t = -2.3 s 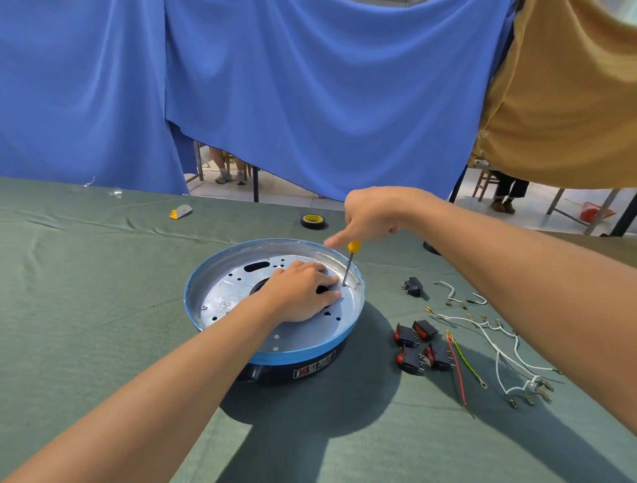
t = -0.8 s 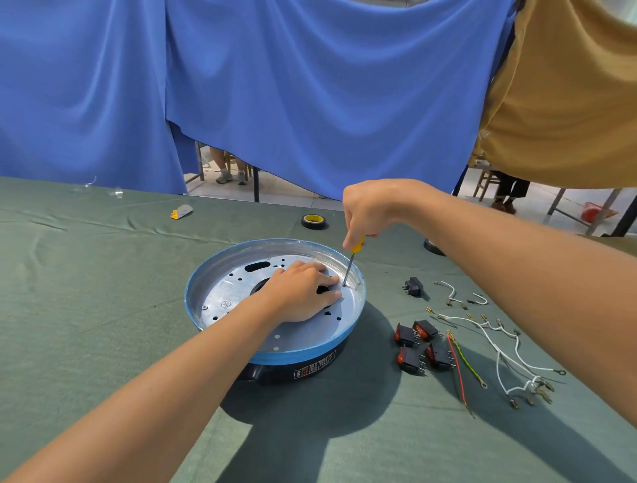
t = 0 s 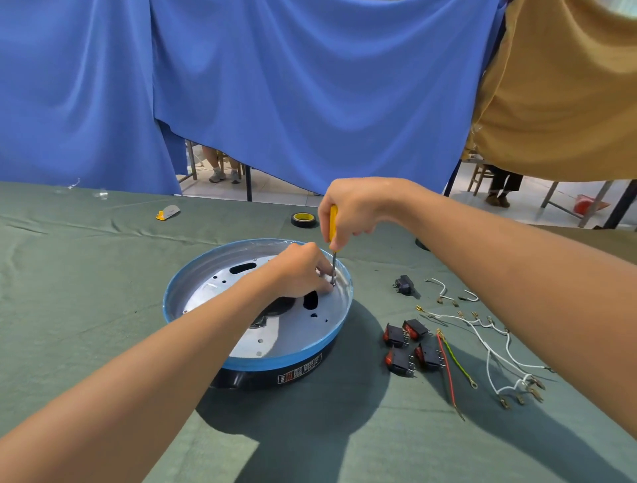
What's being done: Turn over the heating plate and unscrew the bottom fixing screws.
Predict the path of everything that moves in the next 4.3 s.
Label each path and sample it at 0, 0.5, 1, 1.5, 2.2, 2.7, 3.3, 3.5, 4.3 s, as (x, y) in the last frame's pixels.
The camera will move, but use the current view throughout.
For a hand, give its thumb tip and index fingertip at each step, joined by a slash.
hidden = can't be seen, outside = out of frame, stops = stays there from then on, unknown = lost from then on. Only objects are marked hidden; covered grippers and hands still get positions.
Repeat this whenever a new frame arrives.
yellow-handled screwdriver: (333, 242) (350, 243) (357, 246) (361, 234) (354, 246) (349, 249) (339, 250) stops
right hand: (330, 247)/(329, 242) (345, 244)/(350, 239) (351, 240)/(359, 241) (353, 226)/(365, 227) (348, 236)/(360, 237) (342, 239)/(354, 238) (316, 229)/(352, 241) (331, 239)/(353, 241) (320, 244)/(341, 240)

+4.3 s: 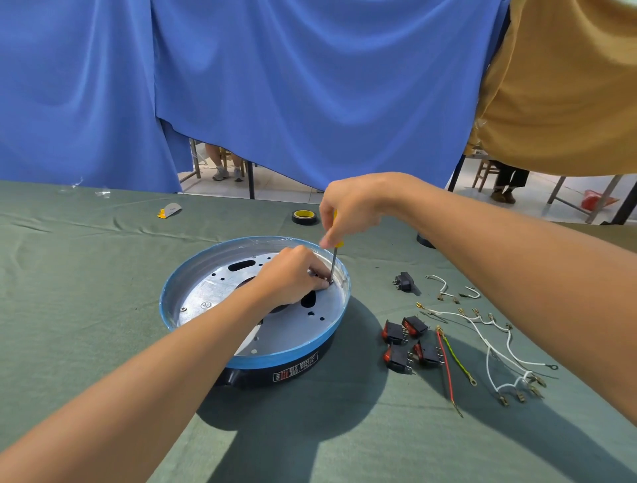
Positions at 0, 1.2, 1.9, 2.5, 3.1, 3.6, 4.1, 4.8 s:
right hand: (318, 241)/(339, 237) (326, 227)/(350, 230) (329, 240)/(335, 236) (310, 229)/(348, 234) (323, 226)/(354, 234) (330, 231)/(358, 240) (326, 234)/(355, 234) (330, 234)/(347, 233)

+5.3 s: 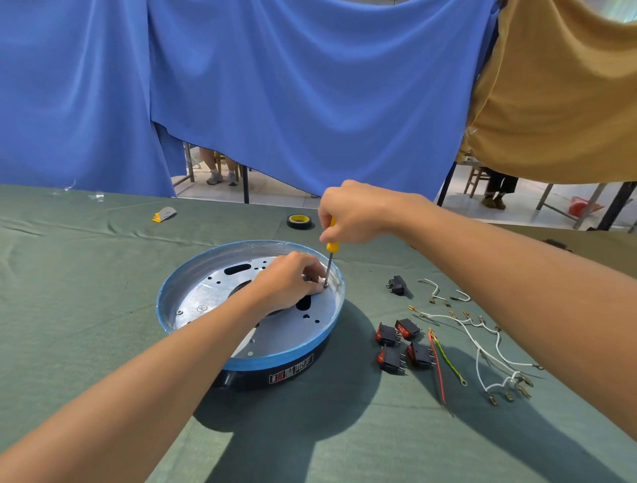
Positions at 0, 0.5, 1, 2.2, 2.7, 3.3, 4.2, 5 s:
yellow-handled screwdriver: (331, 249) (330, 250) (331, 250) (333, 251) (326, 249) (326, 250) (333, 253) (383, 223)
right hand: (327, 234)/(341, 235) (324, 244)/(328, 243) (327, 242)/(325, 242) (316, 247)/(339, 244) (334, 239)/(321, 249) (325, 241)/(321, 243) (327, 242)/(345, 234) (382, 215)/(379, 220)

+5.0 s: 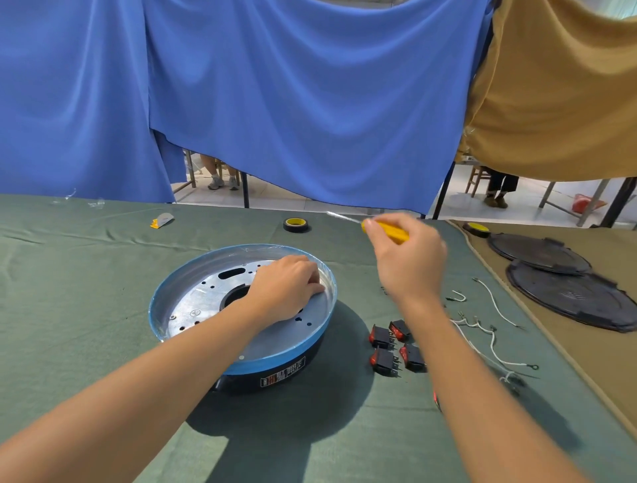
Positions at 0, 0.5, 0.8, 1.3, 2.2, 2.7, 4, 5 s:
yellow-handled screwdriver: (372, 225) (377, 276) (380, 272) (348, 259) (373, 264) (360, 286) (329, 252) (316, 256)
long metal screw: hidden hidden (317, 281) (327, 248) (340, 265) (344, 282) (352, 297) (352, 297)
left hand: (323, 278)/(314, 281) (326, 274)/(317, 278) (318, 258)/(311, 260) (321, 228)/(315, 233) (323, 255)/(315, 257) (312, 275)/(305, 280) (306, 359)/(305, 309) (297, 361)/(302, 304)
right hand: (370, 217)/(368, 222) (375, 273)/(378, 270) (381, 272)/(382, 271) (356, 255)/(333, 269) (352, 273)/(360, 286) (363, 292)/(366, 293) (322, 230)/(324, 218) (305, 246)/(309, 242)

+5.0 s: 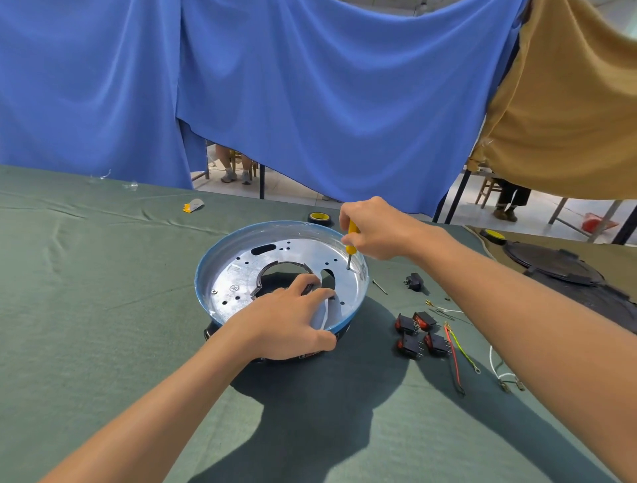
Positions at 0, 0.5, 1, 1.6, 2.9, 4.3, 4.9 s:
yellow-handled screwdriver: (351, 245) (346, 243) (349, 239) (398, 167) (348, 269) (383, 271) (357, 273)
round blue-rimmed heating plate housing: (282, 285) (278, 284) (278, 282) (274, 278) (256, 279) (275, 279) (275, 279)
left hand: (335, 336)/(337, 288) (332, 341)/(334, 287) (332, 342)/(334, 287) (324, 348)/(336, 287) (315, 312)/(312, 281) (343, 306)/(325, 284) (322, 292)/(282, 297)
right hand: (343, 235)/(346, 232) (342, 216)/(352, 219) (337, 222)/(346, 224) (411, 128)/(419, 142) (345, 282)/(351, 285) (378, 284)/(384, 283) (335, 279)/(343, 290)

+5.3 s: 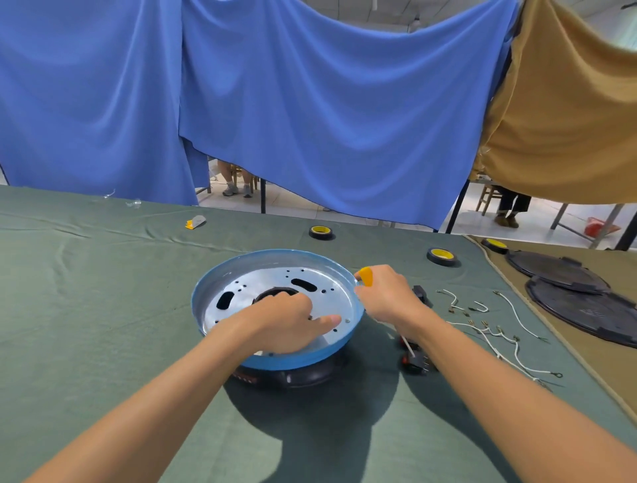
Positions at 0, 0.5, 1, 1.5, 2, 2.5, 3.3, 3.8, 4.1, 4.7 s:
yellow-handled screwdriver: (366, 278) (366, 284) (390, 248) (362, 254) (356, 262) (357, 262) (354, 267) (356, 268) (354, 269) (344, 266)
left hand: (339, 313)/(291, 333) (329, 321)/(294, 340) (340, 319)/(323, 295) (346, 316)/(323, 302) (344, 313)/(324, 301) (343, 314)/(322, 300) (343, 315)/(323, 302) (343, 315)/(329, 292) (343, 314)/(338, 297) (342, 314)/(337, 296)
right hand: (364, 290)/(364, 300) (367, 299)/(372, 296) (374, 203)/(365, 223) (352, 223)/(360, 227) (343, 227)/(351, 229) (345, 228)/(352, 231) (347, 257)/(356, 261) (342, 260)/(374, 263) (343, 261)/(366, 265) (338, 266)/(355, 259)

